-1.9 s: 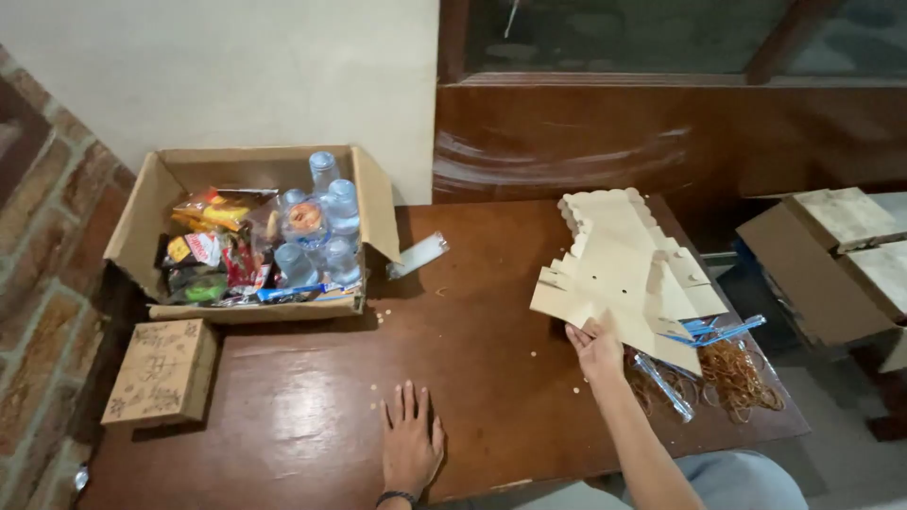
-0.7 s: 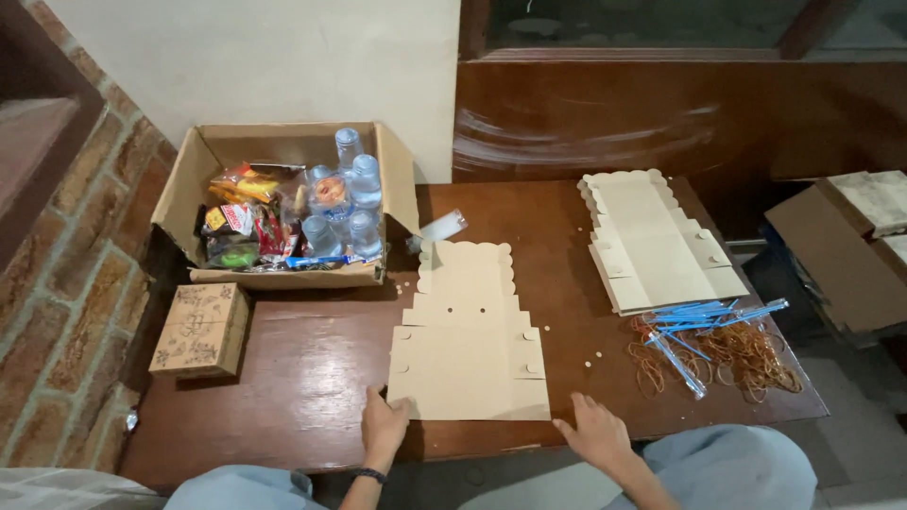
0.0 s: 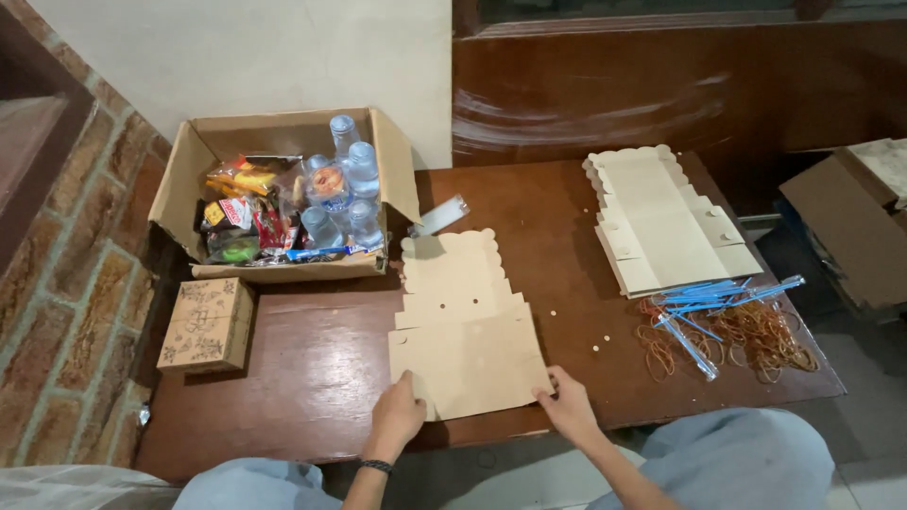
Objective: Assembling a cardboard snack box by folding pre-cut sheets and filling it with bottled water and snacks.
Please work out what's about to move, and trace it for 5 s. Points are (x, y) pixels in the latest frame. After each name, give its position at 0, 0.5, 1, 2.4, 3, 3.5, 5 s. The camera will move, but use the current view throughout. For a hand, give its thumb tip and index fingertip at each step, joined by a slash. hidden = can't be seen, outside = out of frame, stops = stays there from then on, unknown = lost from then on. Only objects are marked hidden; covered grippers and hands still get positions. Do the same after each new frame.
pre-cut cardboard snack box sheet: (462, 327) (466, 327) (470, 323) (473, 325) (472, 344) stops
left hand: (414, 401)/(414, 397) (455, 411)/(437, 378) (442, 387)/(443, 381) (443, 376)/(441, 373) (446, 419)/(439, 403) (446, 413)/(444, 421) (442, 416)/(417, 370)
right hand: (536, 389)/(539, 382) (515, 413)/(512, 377) (529, 379)/(516, 369) (518, 374)/(523, 371) (519, 423)/(517, 392) (528, 415)/(519, 400) (513, 413)/(546, 341)

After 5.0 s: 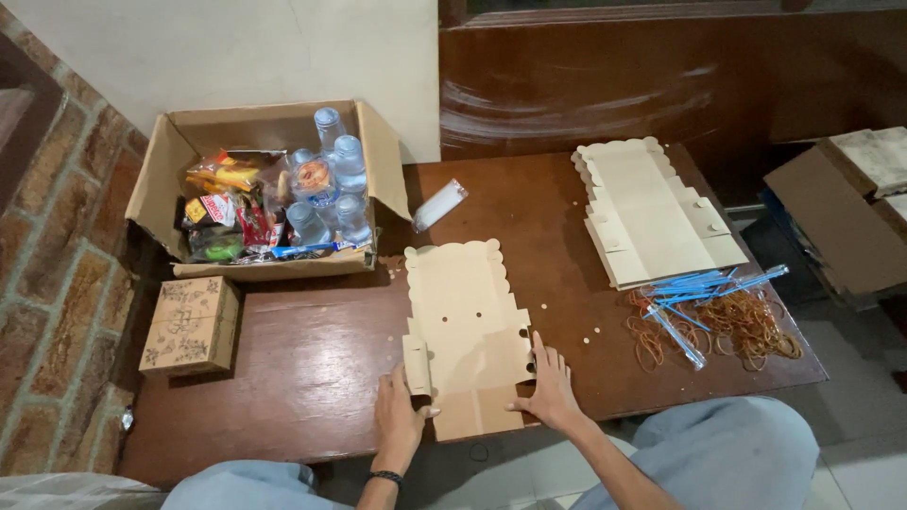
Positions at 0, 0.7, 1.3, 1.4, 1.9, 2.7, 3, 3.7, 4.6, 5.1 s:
left hand: (433, 411)/(408, 366) (445, 408)/(429, 360) (450, 411)/(431, 348) (452, 415)/(430, 335) (449, 417)/(431, 333) (448, 414)/(433, 359) (447, 413)/(433, 368) (432, 373)/(432, 366) (438, 355)/(401, 340) (441, 368)/(424, 316)
right hand: (504, 406)/(537, 333) (496, 407)/(527, 341) (496, 412)/(514, 342) (496, 416)/(510, 337) (498, 416)/(511, 332) (495, 415)/(497, 357) (498, 412)/(499, 365) (503, 370)/(502, 360) (492, 361)/(527, 320) (491, 368)/(503, 307)

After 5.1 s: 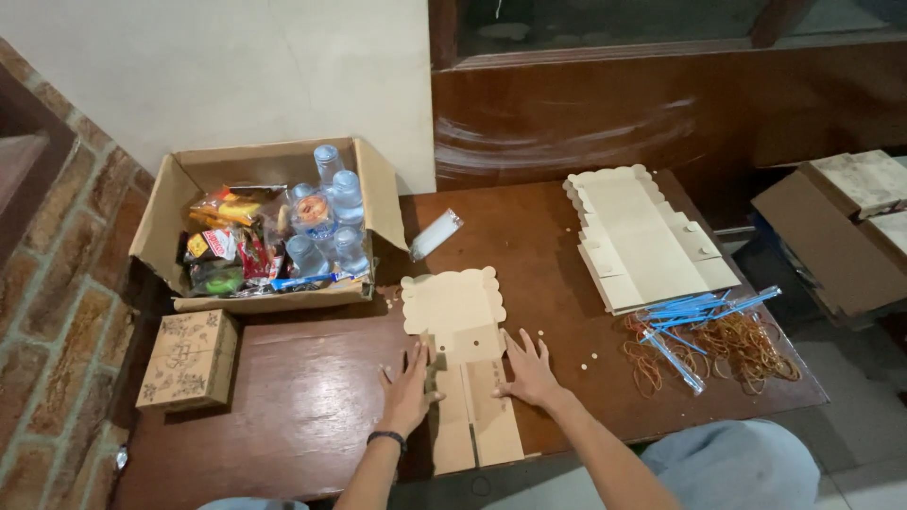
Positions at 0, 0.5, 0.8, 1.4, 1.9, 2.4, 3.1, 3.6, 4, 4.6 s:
pre-cut cardboard snack box sheet: (462, 368) (462, 365) (463, 364) (462, 364) (461, 365) (456, 351) (468, 391) (463, 395) (467, 398) (467, 413)
left hand: (441, 394)/(423, 343) (429, 385)/(428, 330) (441, 390)/(428, 336) (441, 391)/(430, 357) (442, 387)/(427, 354) (430, 378)/(430, 356) (446, 440)/(442, 417) (440, 413)/(412, 389) (438, 408)/(422, 383) (433, 411)/(438, 354)
right hand: (490, 394)/(501, 332) (496, 394)/(491, 323) (494, 393)/(492, 336) (496, 395)/(491, 361) (493, 430)/(524, 408) (512, 397)/(523, 366) (550, 422)/(536, 413) (497, 409)/(513, 379) (491, 402)/(505, 371) (500, 410)/(484, 346)

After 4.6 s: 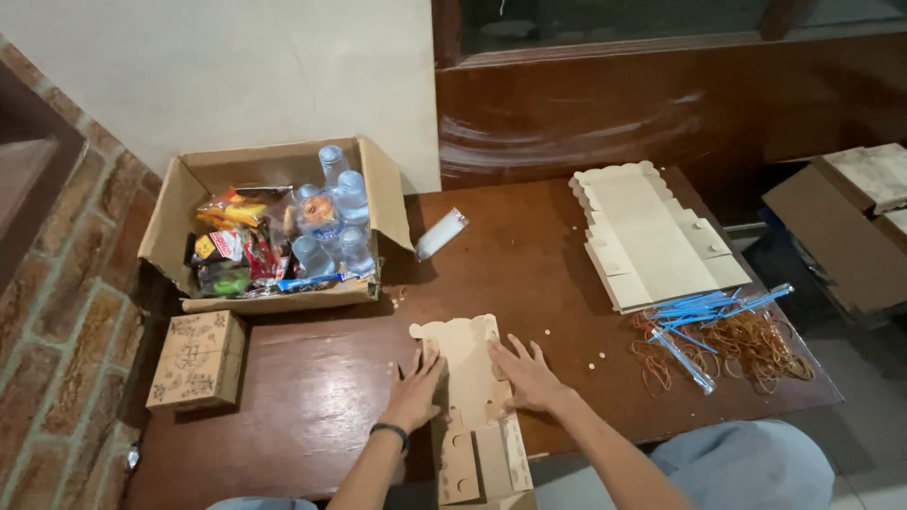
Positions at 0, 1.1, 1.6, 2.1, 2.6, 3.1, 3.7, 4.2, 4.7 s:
pre-cut cardboard snack box sheet: (472, 415) (473, 412) (473, 422) (473, 419) (469, 371) (470, 369) (469, 362) stops
left hand: (437, 413)/(442, 356) (433, 408)/(431, 343) (446, 419)/(433, 372) (443, 414)/(433, 389) (439, 360)/(433, 343) (415, 375)/(406, 344) outside/(471, 460) (440, 487)/(468, 427) (457, 477)/(451, 418)
right hand: (505, 412)/(489, 348) (499, 415)/(493, 333) (499, 417)/(495, 360) (502, 415)/(498, 379) (499, 358)/(493, 330) (530, 372)/(528, 339) (521, 478)/(517, 445) (519, 481)/(510, 433) (510, 468)/(506, 418)

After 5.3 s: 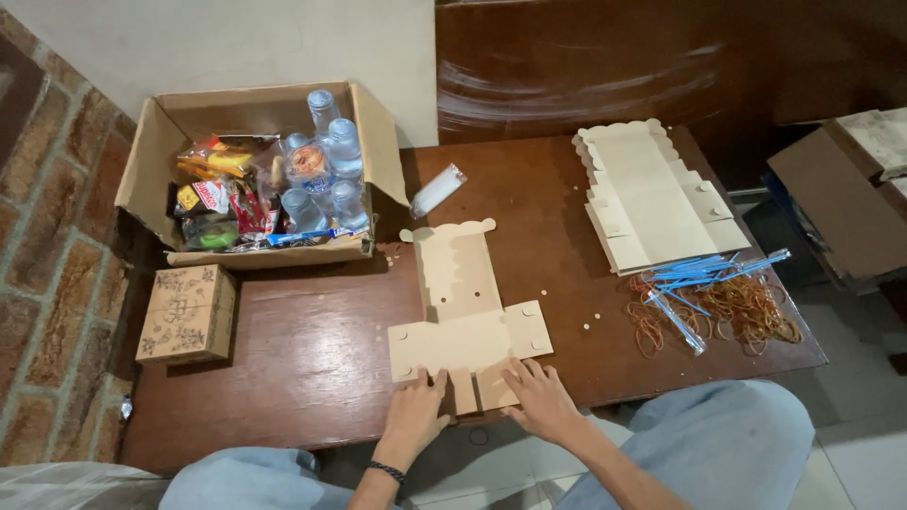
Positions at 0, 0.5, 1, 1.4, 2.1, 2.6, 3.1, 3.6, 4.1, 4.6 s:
left hand: (448, 418)/(441, 371) (445, 389)/(444, 388) (447, 396)/(446, 405) (442, 388)/(436, 381) (427, 392)/(440, 383) (419, 400)/(437, 375) (418, 402)/(435, 371) (433, 395)/(438, 372) (431, 395)/(438, 371) (446, 405)/(438, 368)
right hand: (504, 409)/(503, 371) (524, 396)/(504, 374) (513, 386)/(514, 379) (514, 378)/(516, 351) (443, 435)/(444, 392) (475, 433)/(473, 382) (500, 429)/(510, 376) (509, 390)/(500, 366) (457, 327)/(466, 295) (414, 322)/(419, 286)

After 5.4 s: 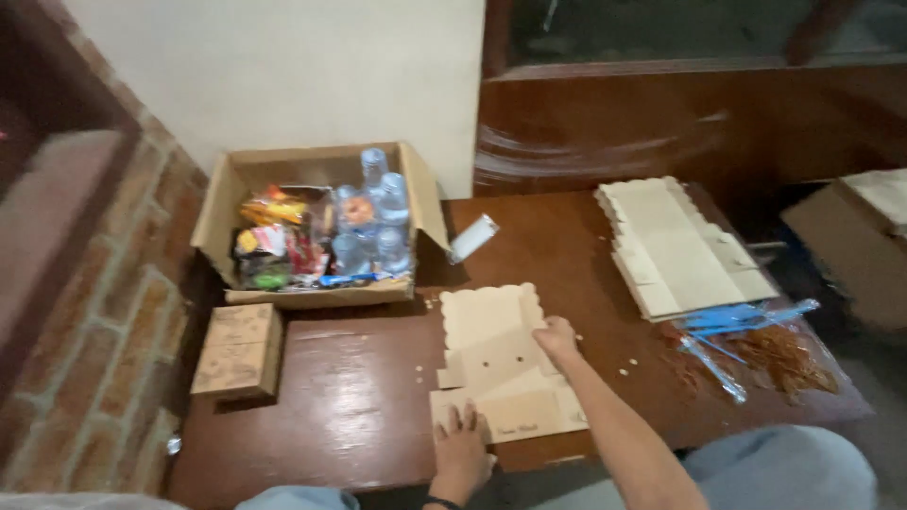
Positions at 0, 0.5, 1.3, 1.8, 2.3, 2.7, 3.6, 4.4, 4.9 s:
pre-cut cardboard snack box sheet: (500, 370) (515, 393) (521, 422) (516, 424) (515, 421) (515, 419) (518, 421) (515, 423) (521, 402)
left hand: (495, 459)/(479, 414) (504, 454)/(476, 408) (503, 454)/(478, 407) (501, 453)/(481, 413) (491, 445)/(473, 403) (487, 434)/(460, 393) (488, 446)/(469, 406) (484, 475)/(487, 418) (504, 461)/(481, 418)
right hand: (540, 337)/(533, 334) (579, 363)/(547, 363) (562, 393)/(556, 373) (494, 402)/(502, 376) (457, 396)/(454, 378) (479, 395)/(475, 373) (466, 398)/(475, 376) (565, 478)/(523, 442) (555, 348)/(529, 339)

